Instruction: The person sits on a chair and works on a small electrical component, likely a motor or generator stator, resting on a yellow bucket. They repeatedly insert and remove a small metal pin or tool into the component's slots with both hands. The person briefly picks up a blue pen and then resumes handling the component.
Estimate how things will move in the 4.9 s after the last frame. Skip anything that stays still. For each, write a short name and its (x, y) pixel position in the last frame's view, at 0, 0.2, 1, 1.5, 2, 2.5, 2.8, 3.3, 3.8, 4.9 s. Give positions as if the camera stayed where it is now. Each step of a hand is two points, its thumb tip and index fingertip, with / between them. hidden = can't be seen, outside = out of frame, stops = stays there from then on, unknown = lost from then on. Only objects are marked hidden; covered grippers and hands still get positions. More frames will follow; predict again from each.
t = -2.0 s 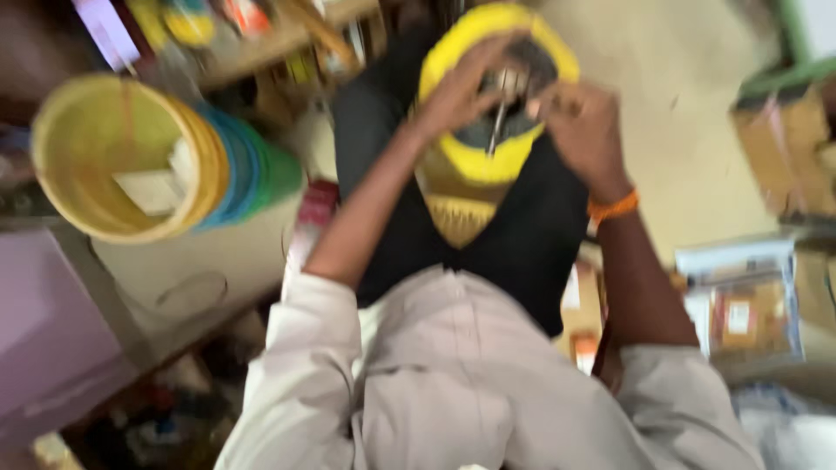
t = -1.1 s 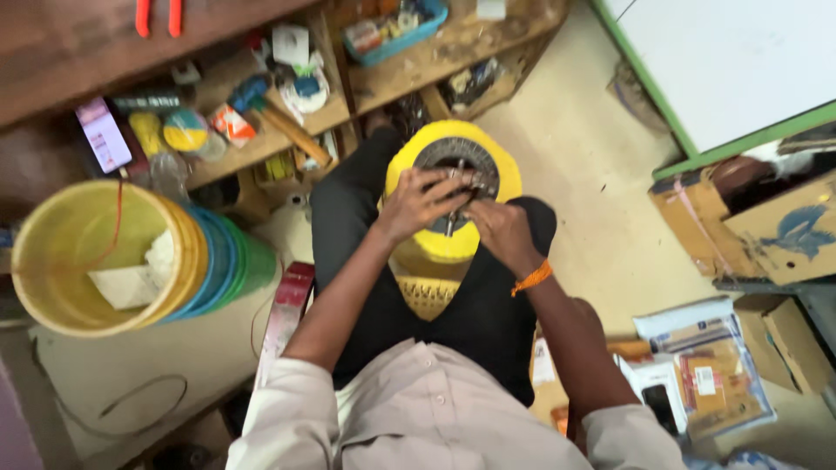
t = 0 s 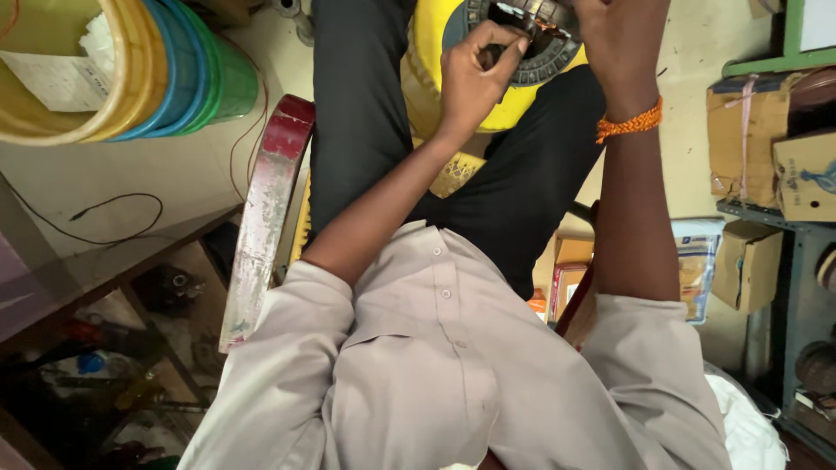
left hand: (521, 43)/(519, 45) (522, 34)/(519, 37) (544, 47)/outside (544, 39)/outside (545, 34)/outside (546, 34)/outside (526, 60)/(550, 51) (516, 45)/(508, 44) (531, 22)/(521, 22) (531, 41)/(553, 2)
right hand: outside/(599, 2) outside (600, 33)/(593, 35) (566, 60)/(566, 60) (573, 52)/(572, 51) (552, 68)/(548, 58) (536, 91)/(538, 84) (562, 5)/(562, 4) outside (556, 60)/(558, 61)

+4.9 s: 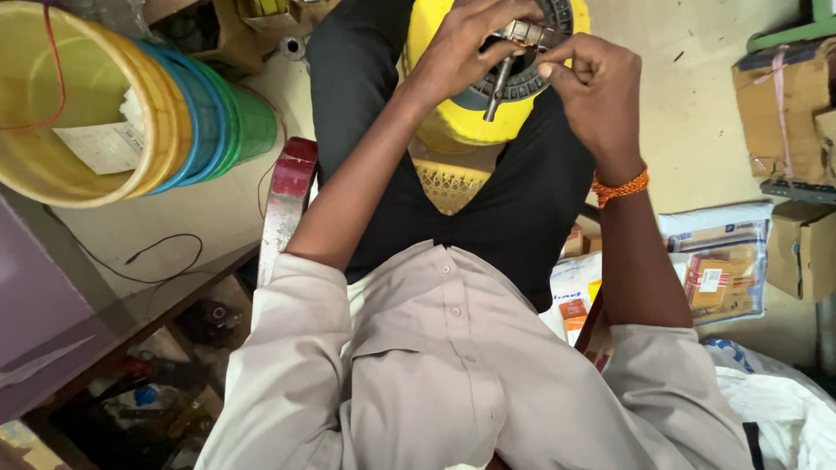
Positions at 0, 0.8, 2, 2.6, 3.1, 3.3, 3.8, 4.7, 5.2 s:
left hand: (519, 51)/(534, 12) (518, 51)/(530, 16) (512, 46)/(503, 47) (532, 51)/(536, 10) (532, 50)/(560, 9) (513, 66)/(531, 61) (511, 68)/(501, 65) (515, 43)/(504, 47) (532, 47)/outside
right hand: (545, 67)/(547, 67) (539, 65)/(541, 64) outside/(573, 8) (598, 11)/(595, 15) (536, 79)/(537, 75) (534, 102)/(537, 98) (568, 17)/(576, 17) outside (622, 17)/(618, 23)

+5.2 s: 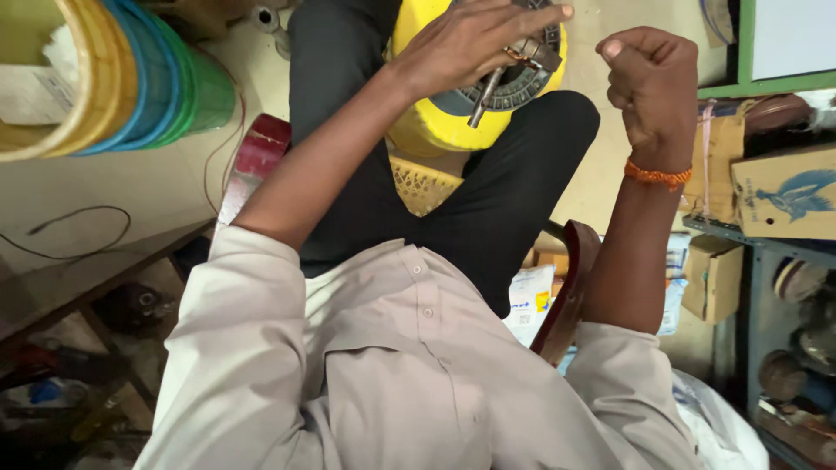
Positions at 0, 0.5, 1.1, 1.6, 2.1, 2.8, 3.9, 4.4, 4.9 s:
metal motor stator with shaft and copper windings: (517, 47) (514, 46) (500, 40) (506, 40) (514, 39) (514, 47) (505, 35) (514, 43) (517, 48)
left hand: (520, 62)/(559, 6) (508, 65)/outside (480, 94)/(485, 85) (495, 62)/(486, 64) (504, 57)/(488, 57) (516, 64)/(524, 30) (503, 66)/(497, 69) (512, 62)/(499, 49) (515, 64)/(527, 37)
right hand: (606, 48)/(602, 53) (526, 98)/(527, 96) (510, 127)/(516, 127) (545, 13)/(561, 33) (553, 15)/(567, 13) (552, 60)/(552, 59) (534, 13)/(557, 27) (558, 32)/(560, 33) (559, 53)/(560, 56)

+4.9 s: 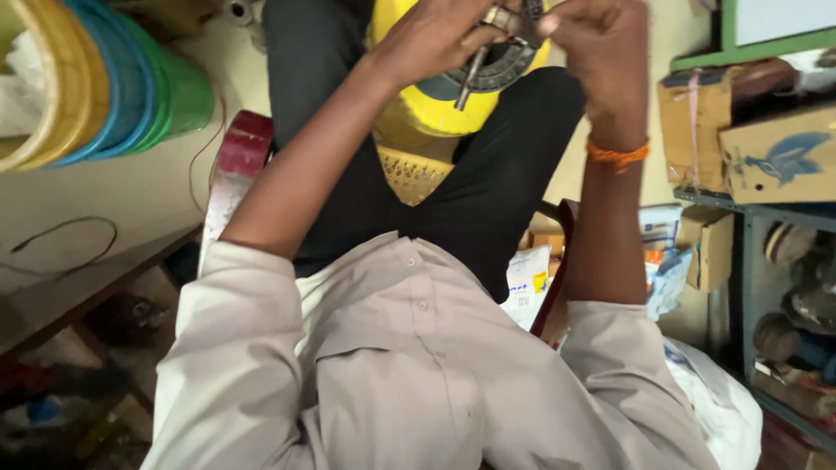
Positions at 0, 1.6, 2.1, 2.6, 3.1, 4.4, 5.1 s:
left hand: (499, 39)/(510, 8) (488, 32)/(470, 31) unknown
right hand: (544, 23)/(546, 27) outside (570, 19)/(569, 27) (493, 80)/(501, 81) (531, 86)/(537, 81) (587, 17)/(585, 22) (522, 68)/(526, 70)

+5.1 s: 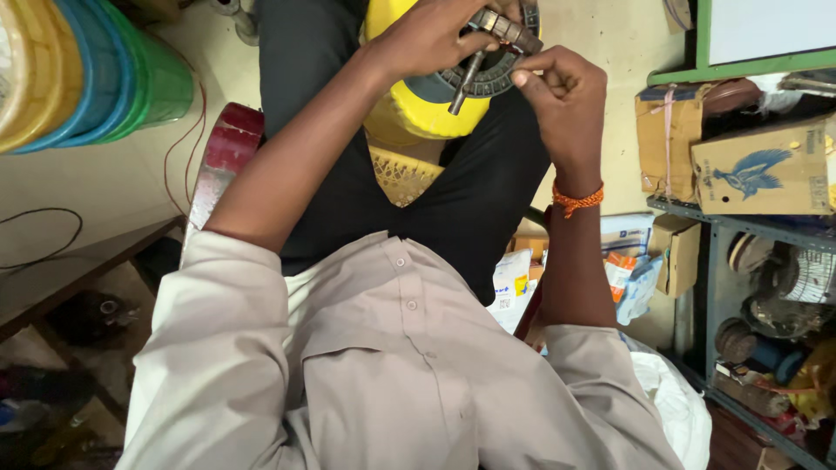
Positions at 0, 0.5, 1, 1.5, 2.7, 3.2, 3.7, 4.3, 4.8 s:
left hand: (498, 45)/(513, 15) (500, 43)/(524, 15) (499, 44)/(520, 19) (498, 43)/(520, 17) (478, 44)/(471, 48) (494, 51)/(489, 37) unknown
right hand: (516, 74)/(521, 76) (511, 73)/(515, 69) (548, 40)/(539, 45) (513, 77)/(507, 66) outside/(545, 17) (553, 22)/(557, 31) (525, 62)/(523, 57) (519, 80)/(522, 76) outside/(542, 14)

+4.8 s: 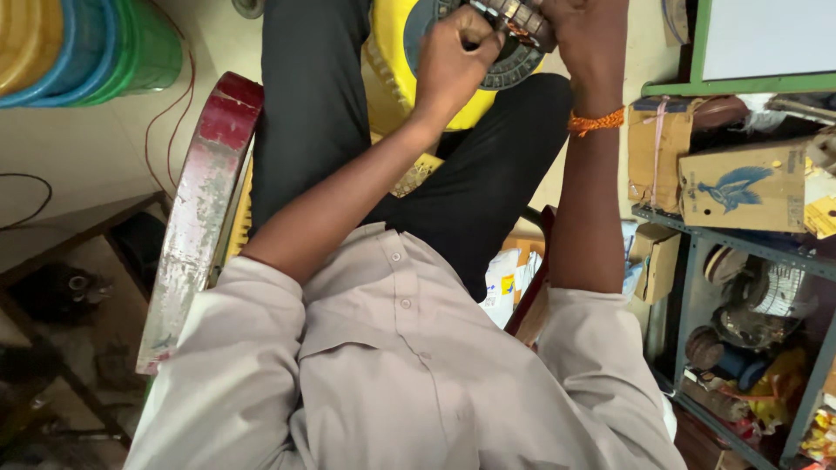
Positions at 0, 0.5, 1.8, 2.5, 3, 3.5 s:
left hand: (501, 33)/(487, 42) (514, 43)/(518, 17) (494, 40)/(484, 49) unknown
right hand: outside/(557, 12) (596, 29)/(593, 38) outside/(573, 18) (576, 12)/(587, 33) (533, 59)/(535, 59) (506, 100)/(513, 103)

